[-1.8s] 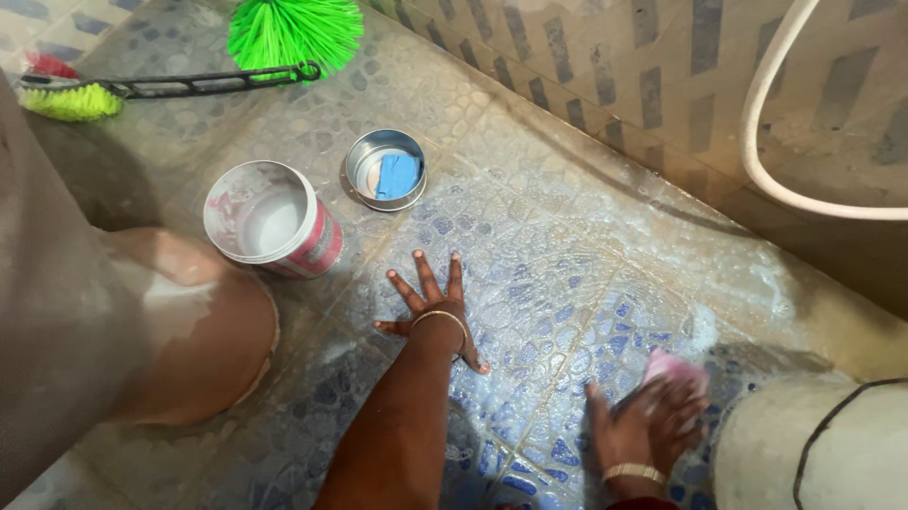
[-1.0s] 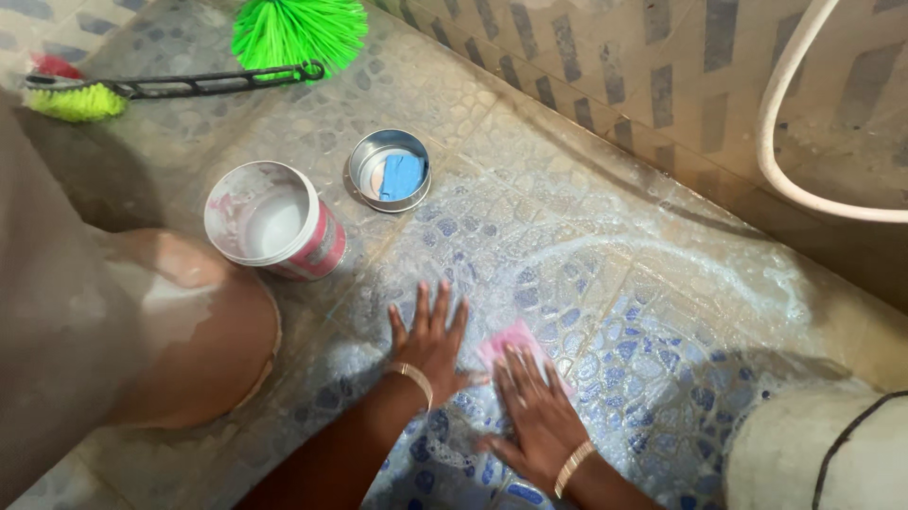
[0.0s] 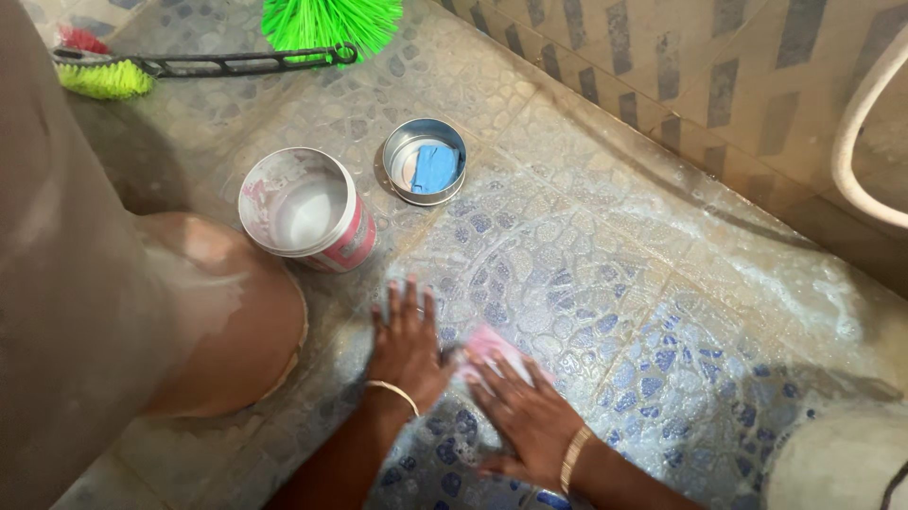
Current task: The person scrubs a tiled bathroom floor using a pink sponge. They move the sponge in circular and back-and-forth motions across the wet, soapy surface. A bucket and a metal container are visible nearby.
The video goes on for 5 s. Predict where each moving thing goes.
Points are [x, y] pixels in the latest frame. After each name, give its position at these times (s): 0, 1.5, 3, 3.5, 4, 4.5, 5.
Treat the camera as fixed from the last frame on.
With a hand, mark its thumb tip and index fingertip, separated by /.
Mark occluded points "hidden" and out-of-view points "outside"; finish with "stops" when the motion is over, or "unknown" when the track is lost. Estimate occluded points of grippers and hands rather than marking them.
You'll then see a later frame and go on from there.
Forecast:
pink sponge: [492, 358] [510, 372] [579, 313] [459, 397] [665, 308] [461, 248] [669, 391]
left hand: [461, 349]/[425, 287] [473, 387]/[458, 313] [514, 350]/[467, 285] [496, 308]/[451, 261] [489, 291]/[443, 256] [483, 297]/[437, 251] [534, 338]/[485, 281]
right hand: [469, 462]/[475, 368] [478, 459]/[492, 373] [531, 387]/[560, 312] [461, 496]/[443, 404] [585, 346]/[639, 287] [450, 324]/[437, 264] [578, 424]/[643, 385]

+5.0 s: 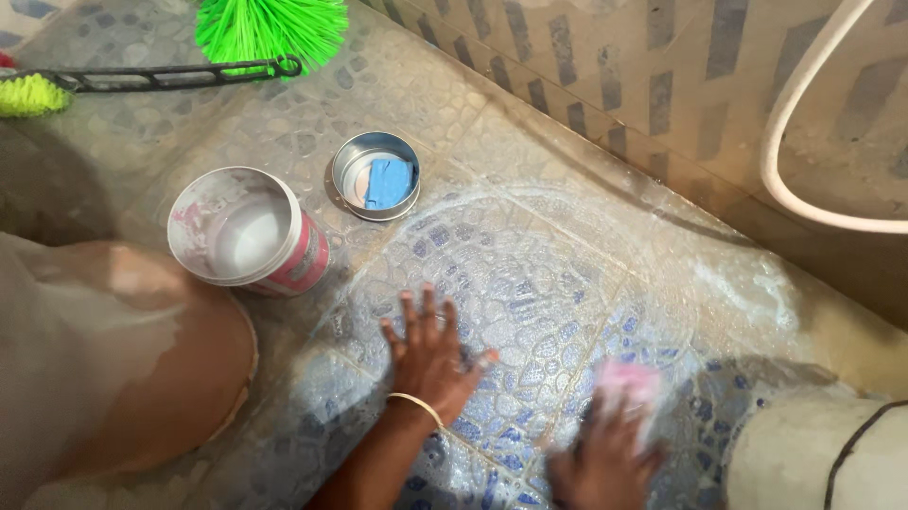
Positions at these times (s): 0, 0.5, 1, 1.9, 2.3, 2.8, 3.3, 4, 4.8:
pink sponge: [626, 392] [667, 325] [684, 335] [757, 302] [733, 279] [449, 211] [576, 291] [636, 302] [655, 356]
left hand: [493, 353]/[442, 298] [467, 345]/[427, 274] [481, 433]/[477, 299] [484, 425]/[479, 295] [482, 428]/[477, 296] [480, 428]/[475, 301] [482, 428]/[479, 294] [479, 418]/[480, 287] [484, 419]/[482, 287]
right hand: [543, 433]/[601, 388] [598, 341]/[653, 315] [603, 324]/[671, 318] [676, 255]/[737, 266] [661, 246]/[711, 257] [441, 260]/[423, 228] [573, 346]/[570, 310] [565, 314]/[613, 277] [580, 350]/[642, 323]

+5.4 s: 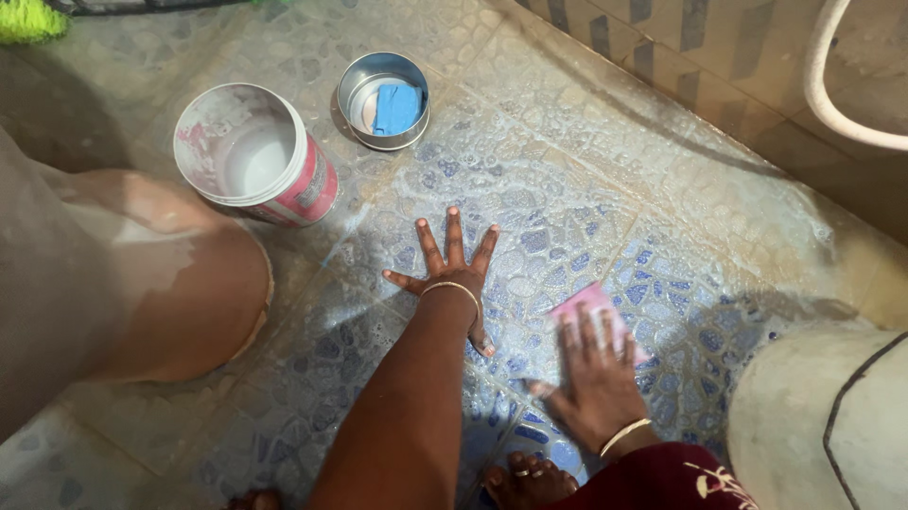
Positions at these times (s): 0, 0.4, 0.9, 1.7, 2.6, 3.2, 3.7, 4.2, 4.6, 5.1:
pink sponge: [596, 324] [612, 309] [616, 300] [611, 295] [605, 285] [607, 287] [605, 287] [605, 287] [624, 265] [629, 262]
left hand: [493, 353]/[494, 223] [496, 355]/[496, 222] [498, 354]/[500, 245] [491, 348]/[491, 253] [504, 290]/[479, 237] [514, 279]/[488, 222] stops
right hand: [527, 382]/[564, 312] [532, 388]/[581, 293] [550, 386]/[579, 284] [551, 383]/[574, 280] [550, 365]/[573, 281] [552, 365]/[575, 281] [552, 365]/[574, 281] [552, 358]/[575, 279] [562, 313]/[609, 249] [561, 309]/[610, 243]

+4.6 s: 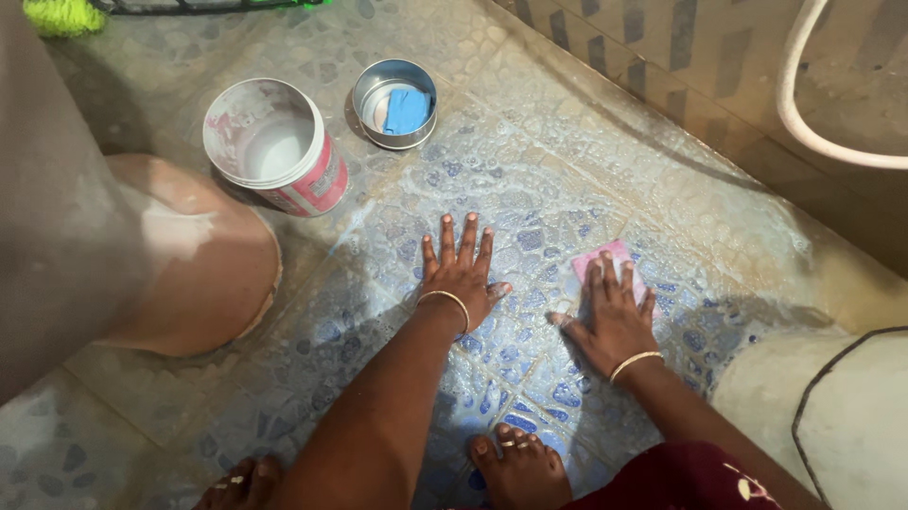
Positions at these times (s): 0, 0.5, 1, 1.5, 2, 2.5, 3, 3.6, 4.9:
pink sponge: [610, 275] [615, 273] [616, 272] [614, 257] [537, 270] [592, 299] [537, 265] [630, 239] [466, 280]
left hand: [508, 284]/[486, 228] [510, 283]/[489, 227] [511, 283]/[490, 228] [511, 283]/[491, 228] [516, 278]/[491, 228] [523, 281]/[490, 228] [520, 281]/[489, 230] [523, 282]/[490, 229] [446, 252]/[405, 211]
right hand: [550, 318]/[597, 259] [550, 314]/[599, 255] [549, 313]/[599, 256] [547, 291]/[599, 240] [489, 339]/[512, 281] [536, 357]/[568, 291] [493, 339]/[501, 270] [571, 265]/[613, 218] [423, 368]/[416, 294]

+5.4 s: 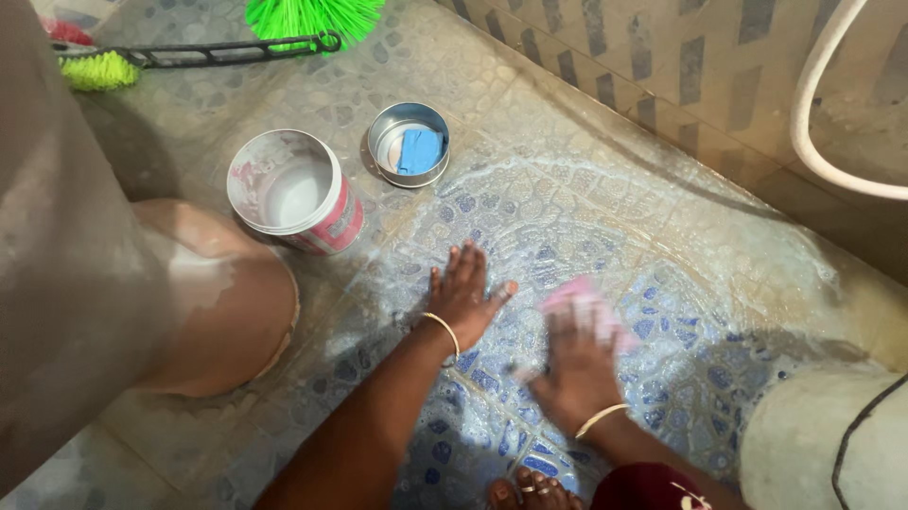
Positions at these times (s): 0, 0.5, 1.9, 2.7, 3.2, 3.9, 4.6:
pink sponge: [587, 315] [552, 237] [634, 238] [698, 306] [549, 346] [511, 224] [577, 331]
left hand: [515, 285]/[480, 243] [502, 241]/[453, 208] [518, 239]/[467, 229] [515, 232]/[463, 222] [521, 245]/[467, 227] [437, 238]/[411, 217] [428, 344]/[411, 251]
right hand: [510, 366]/[559, 305] [497, 280]/[526, 226] [553, 255]/[604, 215] [622, 304]/[671, 270] [486, 436]/[514, 353] [446, 291]/[484, 227] [560, 366]/[553, 321]

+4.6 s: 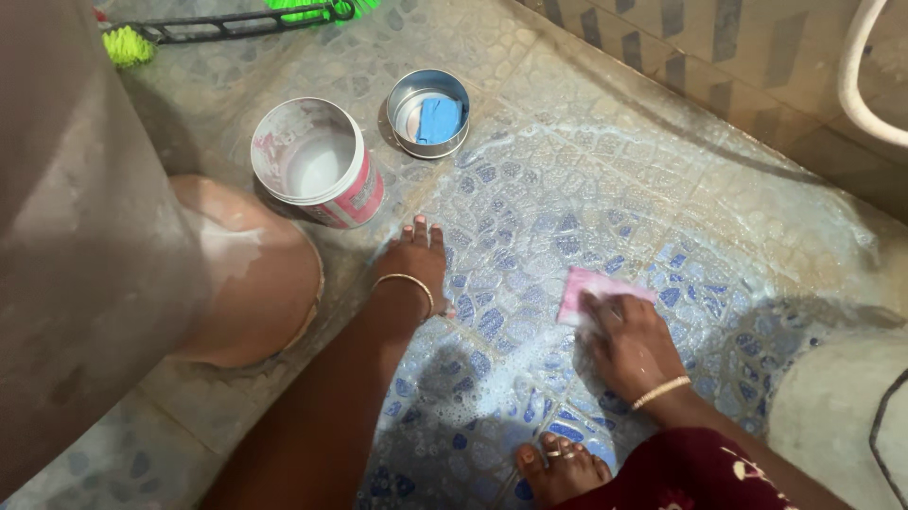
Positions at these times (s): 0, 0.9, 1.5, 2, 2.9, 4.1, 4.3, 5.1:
pink sponge: [603, 300] [459, 406] [576, 295] [382, 376] [406, 387] [647, 294] [747, 246] [514, 336]
left hand: [452, 316]/[433, 224] [444, 312]/[440, 214] [497, 205]/[451, 228] [463, 213]/[413, 204] [464, 196]/[432, 211] [542, 335]/[538, 227] [495, 314]/[470, 210] [479, 300]/[445, 228]
right hand: [586, 335]/[578, 291] [447, 470]/[426, 463] [510, 357]/[549, 289] [397, 460]/[353, 406] [420, 464]/[377, 421] [590, 348]/[613, 289] [667, 225]/[731, 204] [510, 434]/[498, 362]

